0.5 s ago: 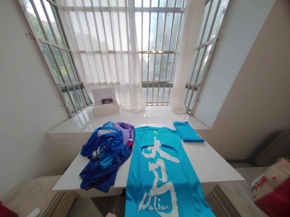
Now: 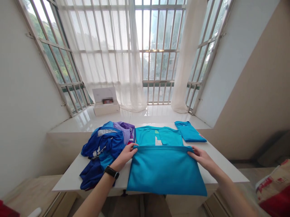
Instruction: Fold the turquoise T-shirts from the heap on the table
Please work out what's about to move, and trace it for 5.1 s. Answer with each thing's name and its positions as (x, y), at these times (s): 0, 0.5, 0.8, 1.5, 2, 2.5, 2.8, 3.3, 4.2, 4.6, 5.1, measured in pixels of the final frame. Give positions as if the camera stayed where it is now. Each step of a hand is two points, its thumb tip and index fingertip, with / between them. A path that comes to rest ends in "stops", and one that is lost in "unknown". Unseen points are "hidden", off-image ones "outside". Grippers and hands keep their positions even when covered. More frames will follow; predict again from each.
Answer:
turquoise T-shirt with white lettering: (163, 163) (163, 161) (162, 161) (161, 159) (164, 169) (168, 166) (164, 161) (164, 161) (161, 166) (158, 163) (158, 147)
left hand: (140, 148)/(139, 147) (138, 146)/(138, 145) (140, 148)/(141, 140) (147, 166)/(144, 149) (134, 193)/(144, 180) (135, 164)/(136, 166) (142, 141)/(140, 145) (138, 141)/(138, 140) (154, 171)/(152, 156) (146, 180)/(147, 167) (160, 166)/(155, 151)
right hand: (187, 151)/(184, 149) (184, 149)/(183, 151) (180, 151)/(179, 145) (178, 166)/(180, 153) unknown

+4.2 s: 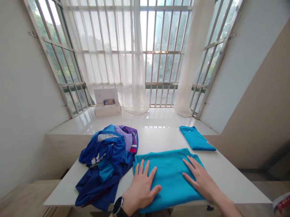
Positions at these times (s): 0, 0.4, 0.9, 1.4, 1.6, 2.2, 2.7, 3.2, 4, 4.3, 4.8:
turquoise T-shirt with white lettering: (168, 178) (163, 174) (163, 155) (163, 150) (162, 151) (164, 150) (163, 153) (163, 152) (162, 150) (162, 150) (162, 157)
left hand: (160, 186)/(157, 166) (151, 196)/(151, 179) (166, 179)/(160, 160) (149, 174)/(149, 161) (144, 173)/(150, 161) (153, 153)/(154, 154) (156, 171)/(154, 167) (152, 174)/(153, 173) unknown
right hand: (183, 173)/(183, 159) (169, 170)/(177, 160) (158, 145)/(157, 138) (158, 164)/(159, 157) (155, 168)/(157, 158) (155, 161)/(155, 162) (165, 148)/(165, 154) (165, 148)/(167, 155) (157, 163)/(153, 162) (164, 153)/(160, 154) (163, 163)/(164, 156)

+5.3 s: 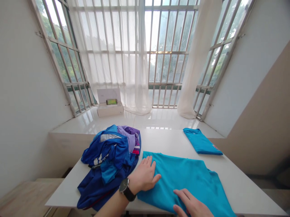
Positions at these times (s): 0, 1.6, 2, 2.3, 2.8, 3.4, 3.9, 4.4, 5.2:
turquoise T-shirt with white lettering: (184, 181) (169, 167) (163, 164) (162, 162) (162, 159) (161, 160) (161, 160) (161, 160) (160, 156)
left hand: (160, 175)/(156, 162) (168, 154)/(167, 144) (169, 165)/(167, 153) (167, 160)/(164, 150) (171, 177)/(169, 171) (170, 175)/(172, 170) (178, 184)/(175, 166) (171, 167)/(168, 173) (170, 167)/(169, 172)
right hand: (174, 203)/(170, 193) (175, 197)/(174, 182) (171, 184)/(168, 173) (173, 173)/(169, 166) (177, 179)/(174, 170) (185, 182)/(180, 178) (181, 168)/(180, 167) (183, 169)/(186, 169) (172, 176)/(172, 179)

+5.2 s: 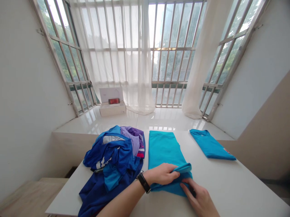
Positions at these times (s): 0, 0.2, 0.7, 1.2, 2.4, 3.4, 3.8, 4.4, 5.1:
turquoise T-shirt with white lettering: (167, 160) (167, 160) (167, 161) (168, 162) (172, 182) (168, 160) (167, 158) (167, 158) (172, 161)
left hand: (179, 174)/(178, 180) (182, 180)/(184, 183) (181, 193)/(188, 183) (186, 206)/(188, 183) outside/(178, 206) (158, 161)/(156, 166) (157, 160)/(152, 166) (154, 160)/(151, 156) (159, 167)/(159, 169)
right hand: (181, 184)/(181, 186) (181, 180)/(183, 187) (189, 190)/(188, 182) (191, 203)/(188, 192) unknown

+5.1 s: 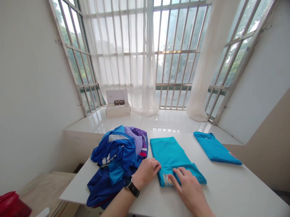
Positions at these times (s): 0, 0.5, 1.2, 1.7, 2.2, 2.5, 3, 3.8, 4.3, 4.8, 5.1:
turquoise T-shirt with white lettering: (174, 161) (178, 160) (172, 163) (175, 165) (175, 161) (175, 162) (174, 166) (177, 168) (177, 167) (177, 166) (179, 166)
left hand: (160, 167)/(161, 169) (160, 169)/(161, 159) (175, 204)/(180, 185) (164, 186)/(168, 176) (161, 182)/(168, 176) (161, 177)/(166, 174) (167, 188)/(166, 176) (162, 165)/(160, 169) (160, 159)/(156, 165) (161, 158)/(159, 159) (164, 158)/(163, 158)
right hand: (170, 174)/(172, 172) (173, 184)/(178, 170) (195, 168)/(186, 160) (181, 194)/(178, 184) (188, 184)/(185, 179) (187, 188)/(185, 180) (193, 194)/(182, 183) (194, 176)/(192, 173) (191, 167)/(196, 180) (191, 170)/(193, 175) (192, 170)/(194, 174)

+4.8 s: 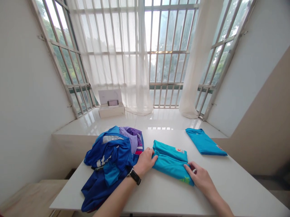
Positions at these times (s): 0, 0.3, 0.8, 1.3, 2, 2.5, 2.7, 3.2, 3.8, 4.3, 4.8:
turquoise T-shirt with white lettering: (171, 162) (173, 161) (171, 163) (171, 164) (171, 164) (169, 163) (170, 164) (173, 166) (171, 169) (169, 172) (170, 172)
left hand: (156, 155)/(154, 156) (158, 155)/(158, 155) (155, 154)/(153, 157) (155, 155)/(153, 159) (155, 156)/(152, 159) (153, 151)/(152, 158) (151, 154)/(149, 159) (150, 161)/(150, 161) (173, 185)/(172, 176) (177, 201)/(175, 182) (176, 198)/(175, 182)
right hand: (184, 164)/(186, 168) (185, 164)/(186, 167) (184, 165)/(188, 174) (183, 165)/(187, 169) (185, 164)/(186, 167) (180, 165)/(180, 169) (181, 165)/(182, 170) (183, 169)/(184, 173) (174, 179)/(176, 184) (181, 199)/(176, 187) (180, 199)/(175, 189)

